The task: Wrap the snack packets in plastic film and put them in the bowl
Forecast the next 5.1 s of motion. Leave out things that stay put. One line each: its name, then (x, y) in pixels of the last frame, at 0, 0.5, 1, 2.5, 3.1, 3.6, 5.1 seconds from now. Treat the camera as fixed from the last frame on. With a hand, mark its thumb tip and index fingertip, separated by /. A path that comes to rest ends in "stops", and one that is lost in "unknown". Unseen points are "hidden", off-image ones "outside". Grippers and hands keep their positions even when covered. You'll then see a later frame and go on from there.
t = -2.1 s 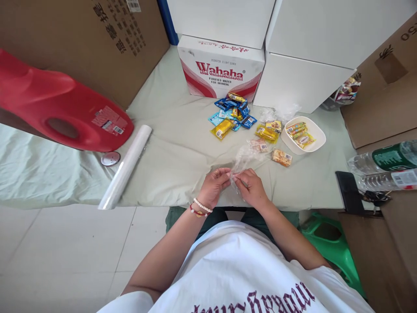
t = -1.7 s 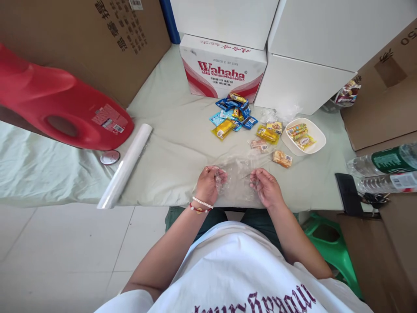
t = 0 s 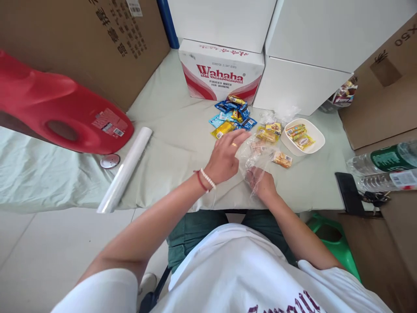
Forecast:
clear plastic film sheet: (253, 161) (248, 176) (226, 178) (230, 178) (230, 178) (230, 178) (227, 175)
yellow snack packet: (223, 129) (223, 129) (223, 129) (221, 126) (231, 175) stops
left hand: (240, 159)/(253, 139) (238, 162)/(245, 160) (205, 176)/(201, 188) (211, 187)/(205, 168) (207, 188)/(202, 169) (194, 211)/(209, 195) (201, 197)/(207, 192)
right hand: (249, 172)/(248, 177) (249, 179)/(247, 181) (251, 167)/(251, 175) (224, 131)/(220, 123) (230, 182)/(224, 168) (252, 212)/(246, 196) (252, 208)/(248, 197)

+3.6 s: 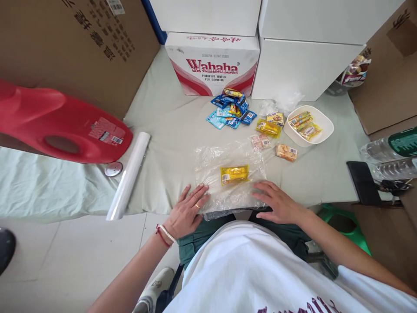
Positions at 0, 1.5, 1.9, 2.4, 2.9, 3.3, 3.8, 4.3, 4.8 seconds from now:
clear plastic film sheet: (231, 178) (228, 174) (228, 167) (225, 166) (223, 171) (229, 172) (235, 171) (217, 168) (221, 167)
yellow snack packet: (235, 175) (235, 175) (235, 175) (235, 175) (220, 171) (226, 171) (230, 169) (217, 167) (221, 166)
left hand: (199, 212)/(212, 195) (203, 198)/(210, 192) (198, 172)/(196, 173) (201, 185)/(208, 178) (208, 182)/(214, 185) (208, 169)/(204, 170) (227, 189)/(234, 173) (223, 190)/(229, 179) (198, 187)/(203, 186)
right hand: (256, 210)/(249, 194) (256, 205)/(251, 195) (261, 164)/(259, 164) (227, 153)/(228, 139) (229, 184)/(214, 178) (228, 185)/(215, 181) (250, 182)/(247, 173) (217, 162)/(218, 163) (219, 174)/(219, 168)

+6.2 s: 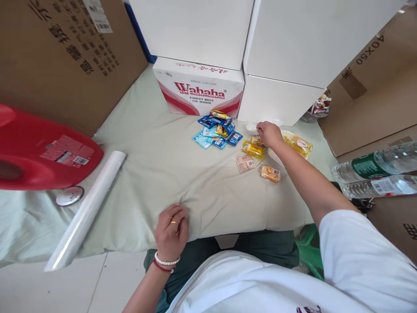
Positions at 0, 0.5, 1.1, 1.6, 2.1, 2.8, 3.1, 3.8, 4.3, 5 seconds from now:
clear plastic film sheet: (254, 128) (227, 198) (215, 201) (212, 206) (238, 213) (234, 216) (225, 212) (224, 221) (225, 210) (203, 205)
left hand: (182, 217)/(188, 214) (229, 189)/(228, 191) (209, 192)/(205, 191) (203, 187)/(204, 189) (225, 209)/(219, 205) (226, 202)/(221, 202) (207, 195)/(203, 197) (215, 204)/(210, 199) (206, 197)/(209, 205) (162, 190)/(161, 194)
right hand: (259, 130)/(256, 131) (242, 210)/(232, 208) (239, 209)/(234, 208) (259, 208)/(253, 208) (235, 198)/(236, 199) (240, 201)/(239, 196) (246, 199)/(244, 197) (223, 195)/(230, 204) (234, 199)/(234, 201) (238, 185)/(240, 192)

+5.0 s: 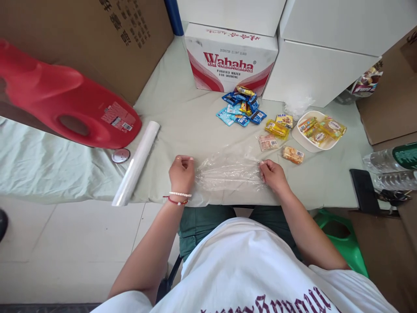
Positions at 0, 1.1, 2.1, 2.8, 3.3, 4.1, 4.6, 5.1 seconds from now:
clear plastic film sheet: (229, 171) (238, 171) (230, 170) (230, 170) (230, 170) (229, 157) (225, 164) (233, 171)
yellow snack packet: (277, 130) (277, 130) (231, 152) (229, 165) (230, 166) (230, 166) (230, 166) (230, 172)
left hand: (192, 158)/(190, 161) (218, 165)/(217, 153) (215, 166)/(208, 149) (203, 162)/(201, 147) (194, 195)/(209, 174) (203, 156)/(201, 160) (205, 158)/(201, 154) (223, 164)/(226, 162)
right hand: (259, 161)/(261, 168) (255, 154)/(255, 153) (236, 158)/(234, 148) (235, 174)/(232, 158) (253, 188)/(246, 188) (255, 147)/(255, 148) (226, 157)/(219, 157) (228, 181)/(218, 175)

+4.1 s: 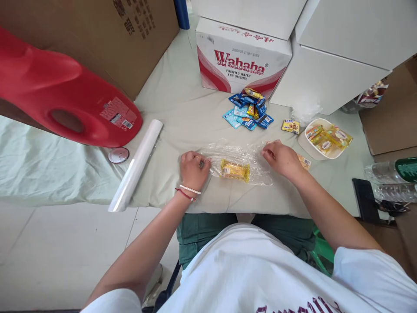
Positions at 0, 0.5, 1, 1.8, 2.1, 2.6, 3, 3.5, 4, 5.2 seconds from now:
clear plastic film sheet: (237, 163) (232, 170) (242, 178) (227, 165) (231, 165) (315, 141) stops
yellow snack packet: (235, 170) (235, 170) (236, 177) (224, 165) (227, 165) (311, 142) (313, 142) stops
clear plastic film sheet: (306, 112) (306, 112) (306, 112) (306, 112) (306, 112) (306, 112) (306, 112) (306, 112) (301, 104) (272, 188)
left hand: (208, 159)/(206, 164) (210, 161)/(206, 157) (230, 170)/(233, 168) (231, 186)/(233, 174) (211, 191)/(214, 184) (214, 180)/(215, 176) (214, 180)/(215, 176) (213, 181)/(216, 178) (212, 183)/(215, 179) (248, 183)/(240, 183)
right hand: (263, 153)/(262, 154) (233, 162)/(225, 161) (234, 187)/(224, 180) (226, 161)/(223, 163) (216, 176)/(223, 162) (322, 140)/(316, 140) (317, 139)/(310, 134) (328, 105)/(324, 103) (316, 94)/(315, 98) (310, 187)/(302, 188)

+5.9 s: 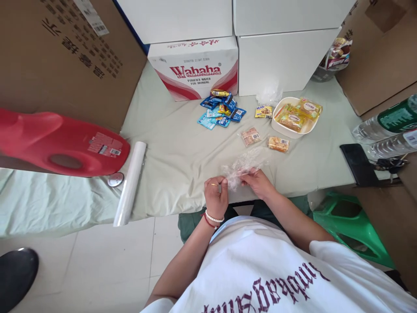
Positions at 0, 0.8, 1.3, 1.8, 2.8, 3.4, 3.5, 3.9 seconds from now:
clear plastic film sheet: (240, 170) (224, 175) (225, 178) (225, 175) (231, 173) stops
pale pink snack packet: (250, 136) (250, 136) (250, 136) (250, 136) (250, 136) (244, 135) (230, 153) (226, 165)
left hand: (226, 180)/(226, 183) (204, 174)/(205, 179) (194, 178)/(187, 172) (193, 160)/(195, 165) (208, 174)/(205, 159) (209, 175)/(206, 160) (209, 175)/(206, 160) (206, 174)/(202, 160)
right hand: (235, 175)/(239, 178) (236, 168)/(245, 173) (250, 170)/(257, 172) (253, 171)/(258, 173) (263, 143)/(255, 133) (244, 143)/(242, 128) (229, 160)/(225, 146) (227, 174)/(221, 162)

